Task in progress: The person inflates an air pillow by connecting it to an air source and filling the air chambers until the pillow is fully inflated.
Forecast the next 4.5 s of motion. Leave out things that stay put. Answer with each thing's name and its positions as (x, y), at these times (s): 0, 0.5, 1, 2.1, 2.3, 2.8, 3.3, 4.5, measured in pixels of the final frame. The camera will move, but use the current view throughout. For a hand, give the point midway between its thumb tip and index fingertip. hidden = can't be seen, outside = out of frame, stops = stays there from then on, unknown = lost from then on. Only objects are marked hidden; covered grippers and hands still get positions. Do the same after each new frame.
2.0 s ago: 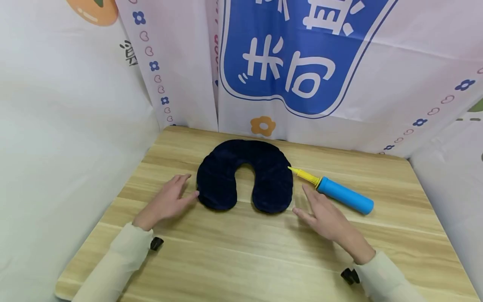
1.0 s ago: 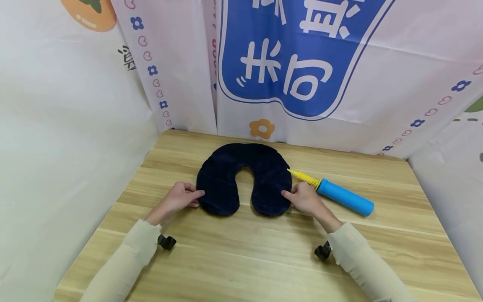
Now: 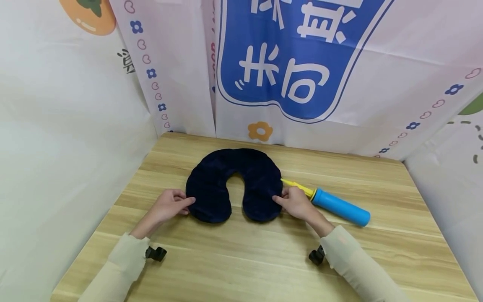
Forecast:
navy U-shaped inflatable neck pillow: (235, 164) (227, 168) (238, 177) (254, 191) (254, 191) (251, 193) (258, 199) (252, 195)
left hand: (186, 202) (175, 201) (179, 192) (187, 172) (183, 180) (192, 217) (194, 200) (184, 183)
right hand: (271, 201) (260, 209) (262, 238) (255, 237) (267, 221) (266, 197) (275, 213) (266, 201)

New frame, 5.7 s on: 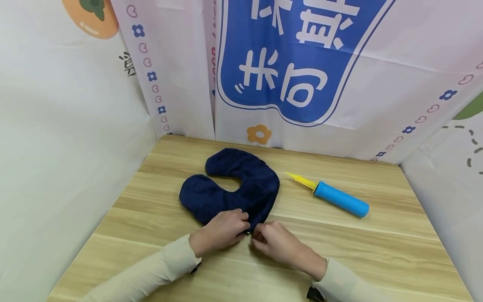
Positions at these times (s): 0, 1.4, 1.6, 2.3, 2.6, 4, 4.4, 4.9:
left hand: (238, 232) (241, 213) (241, 213) (241, 216) (245, 216) (241, 222) (236, 222) (247, 217)
right hand: (246, 240) (248, 217) (249, 219) (253, 217) (254, 217) (260, 218) stops

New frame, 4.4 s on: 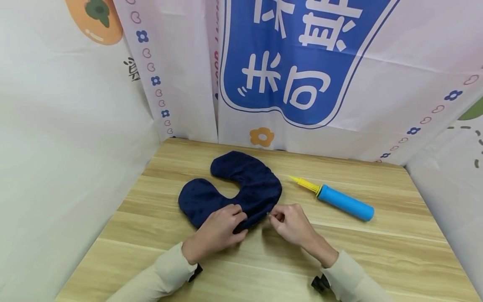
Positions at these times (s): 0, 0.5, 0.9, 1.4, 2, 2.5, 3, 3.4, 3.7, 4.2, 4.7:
navy U-shaped inflatable neck pillow: (249, 197) (248, 198) (247, 199) (247, 196) (246, 200) (244, 202) (243, 204) (243, 207) (243, 209) (240, 208) (238, 208)
left hand: (240, 225) (251, 220) (245, 221) (256, 220) (253, 220) (252, 224) (251, 230) (243, 236) (229, 238) (215, 233) (208, 210)
right hand: (263, 219) (264, 220) (273, 212) (272, 212) (276, 210) (276, 203) (274, 199) (274, 204) (267, 204) (261, 206) (263, 197)

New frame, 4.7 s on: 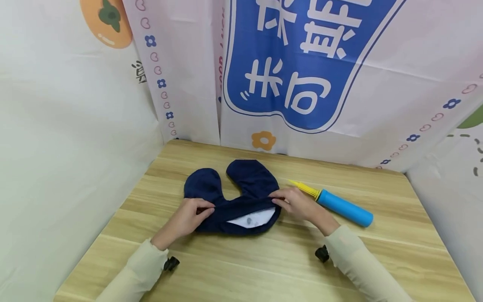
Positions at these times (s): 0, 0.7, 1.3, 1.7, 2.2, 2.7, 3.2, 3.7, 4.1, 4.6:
navy U-shaped inflatable neck pillow: (238, 209) (242, 209) (243, 208) (242, 208) (243, 209) (243, 208) (242, 203) (241, 196) stops
blue hand pump with yellow nozzle: (334, 204) (334, 204) (334, 204) (334, 204) (333, 202) (328, 197) (325, 194) (314, 193) (306, 197) (300, 200)
left hand: (209, 210) (245, 216) (245, 220) (244, 222) (244, 223) (245, 220) (247, 211) (251, 201) (251, 198) (251, 196)
right hand: (263, 199) (260, 196) (307, 199) (339, 205) (337, 208) (332, 202) (328, 200) (317, 198) (309, 203) (305, 207)

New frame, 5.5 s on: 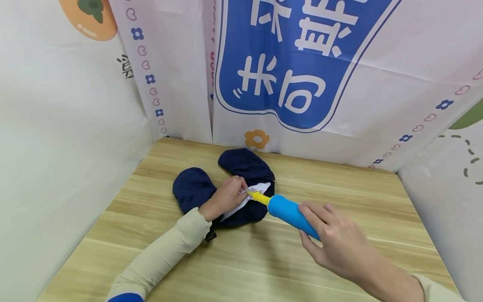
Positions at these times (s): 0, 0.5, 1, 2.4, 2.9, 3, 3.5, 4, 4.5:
navy U-shaped inflatable neck pillow: (234, 195) (233, 195) (229, 194) (221, 189) (218, 185) (217, 185) (213, 183) (209, 181) (206, 178)
blue hand pump with yellow nozzle: (288, 211) (277, 215) (273, 214) (265, 209) (264, 206) (263, 206) (254, 204) (247, 201) (265, 214)
left hand: (241, 191) (238, 190) (232, 187) (220, 180) (234, 193) (235, 190) (234, 176) (227, 174) (224, 171)
right hand: (292, 219) (281, 228) (276, 226) (269, 216) (271, 207) (271, 208) (255, 209) (246, 208) (268, 227)

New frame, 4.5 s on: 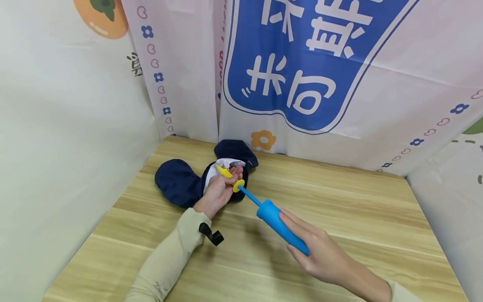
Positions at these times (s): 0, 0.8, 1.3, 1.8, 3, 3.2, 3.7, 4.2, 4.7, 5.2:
blue hand pump with yellow nozzle: (272, 216) (266, 218) (265, 218) (293, 237) (276, 230) (289, 237) (281, 238) (263, 227) (293, 244) (277, 234)
left hand: (231, 171) (235, 181) (245, 191) (244, 187) (241, 193) (241, 193) (245, 197) (246, 203) (244, 196) (240, 195)
right hand: (275, 229) (270, 229) (266, 229) (296, 252) (279, 242) (294, 253) (286, 252) (265, 239) (297, 260) (279, 248)

